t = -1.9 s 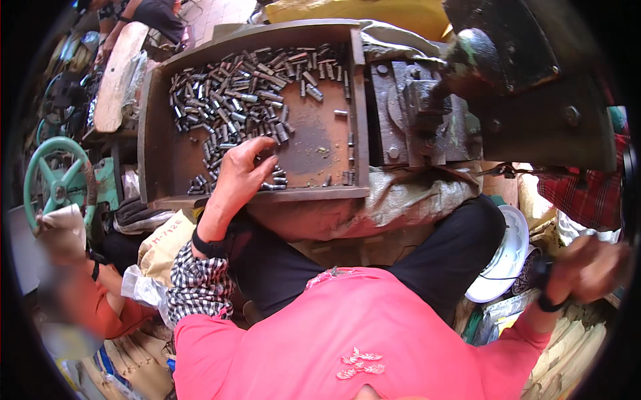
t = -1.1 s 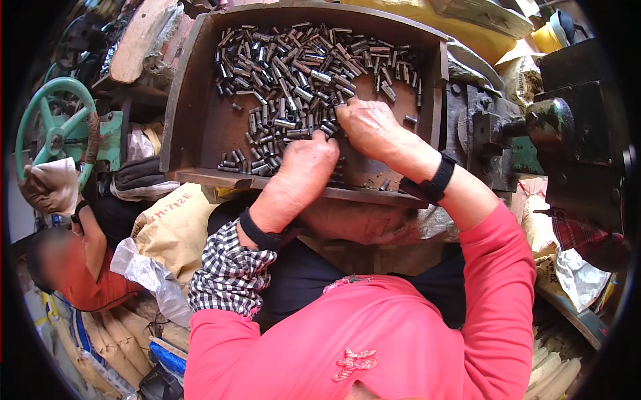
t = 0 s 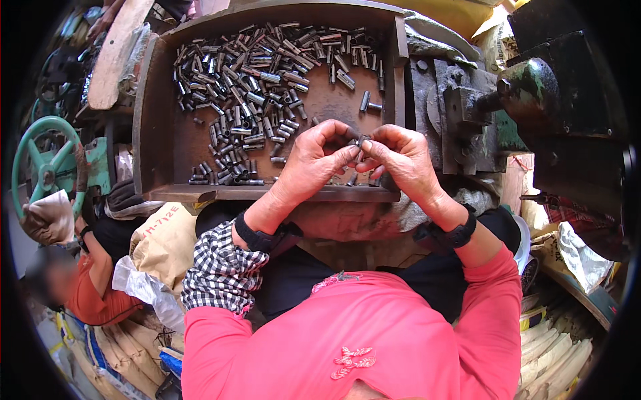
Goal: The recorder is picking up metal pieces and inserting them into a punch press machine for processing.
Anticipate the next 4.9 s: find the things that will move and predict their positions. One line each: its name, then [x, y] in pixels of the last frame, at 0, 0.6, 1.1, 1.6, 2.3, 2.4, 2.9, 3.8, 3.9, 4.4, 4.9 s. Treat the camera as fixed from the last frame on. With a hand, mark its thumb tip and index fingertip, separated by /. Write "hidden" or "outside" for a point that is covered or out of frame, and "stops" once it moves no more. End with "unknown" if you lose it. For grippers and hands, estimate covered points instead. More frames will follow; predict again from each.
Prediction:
hollow metal sleeve: [363, 143] [372, 140] [371, 136] [367, 138] [367, 169] [366, 169] [348, 153] [318, 130] [320, 130] [322, 131] [327, 135]
hollow metal sleeve: hidden hidden [369, 149] [366, 151] [368, 154] [365, 149] [361, 146] [355, 141] stops
small metal pin: hidden hidden hidden hidden hidden hidden [324, 165] [338, 143] [340, 142] hidden hidden
left hand: [356, 148]/[354, 139] [360, 149]/[358, 144] [349, 141]/[356, 136] [351, 139]/[356, 134] [367, 172]/[370, 150] [368, 175]/[371, 144] [323, 169]/[324, 154] [329, 138]/[338, 137] [330, 135]/[339, 136] [333, 133]/[341, 133] [341, 135]/[348, 138]
right hand: [368, 142]/[365, 148] [383, 134]/[387, 134] [388, 131]/[382, 130] [389, 130]/[382, 137] [382, 155]/[383, 164] [376, 158]/[379, 169] [369, 151]/[369, 149] [372, 136]/[368, 135] [372, 135]/[368, 137] [371, 135]/[370, 136] [374, 135]/[376, 139]

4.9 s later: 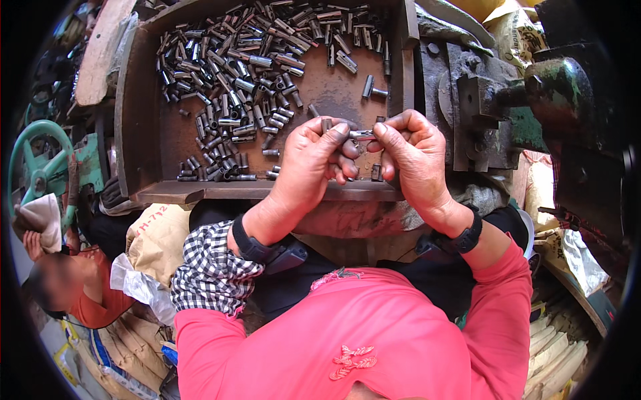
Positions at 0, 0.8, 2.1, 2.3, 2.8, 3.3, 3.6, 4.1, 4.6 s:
hollow metal sleeve: [327, 125] [326, 120] hidden hidden [312, 116] [316, 119] [327, 124] [330, 125] [334, 131]
hollow metal sleeve: [362, 134] [363, 125] hidden hidden [324, 116] [328, 116] [343, 119] [346, 123] [349, 129]
hollow metal sleeve: [368, 87] [368, 87] [368, 121] [368, 128] [363, 133] [365, 125] [365, 126] [368, 134] [377, 141]
left hand: [343, 125]/[351, 129] [342, 119]/[350, 120] [315, 135]/[316, 124] [318, 136]/[316, 134] [327, 126]/[331, 117] [340, 125]/[343, 122] [346, 127]/[350, 121] [356, 132]/[358, 129] [361, 139]/[357, 134]
right hand: [381, 127]/[384, 131] [386, 119]/[383, 120] [373, 104]/[371, 97] [374, 135]/[379, 120] [380, 123]/[375, 122] [385, 118]/[378, 121] [384, 119]/[380, 122] [378, 126]/[379, 127] unknown

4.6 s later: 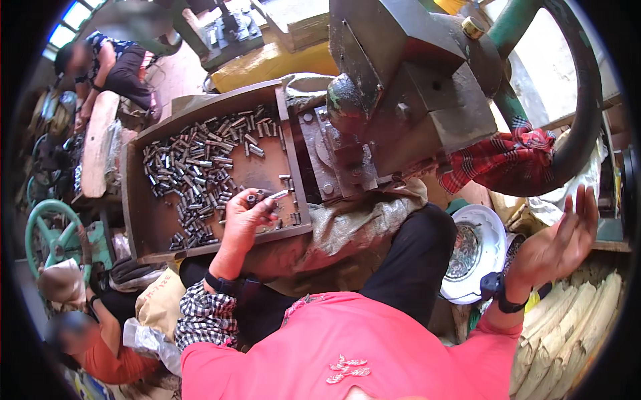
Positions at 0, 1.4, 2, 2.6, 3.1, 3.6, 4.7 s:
press handwheel with red plaid cloth: [521, 162] [571, 144] [579, 141] [577, 142] [597, 150] [604, 157] [524, 172]
hollow metal sleeve: [276, 197] [327, 143] hidden hidden hidden hidden hidden
left hand: [269, 199]/[268, 196] [327, 144]/[326, 141] [315, 153]/[313, 148] [326, 147]/[327, 141] [317, 150]/[316, 148] [321, 147]/[326, 143] [254, 201]/[253, 194]
right hand: [574, 209]/[586, 189] [586, 177]/[589, 157] [598, 180]/[594, 157] [558, 158]/[555, 134] [590, 214]/[591, 197] [598, 229]/[601, 217] [536, 213]/[545, 198]

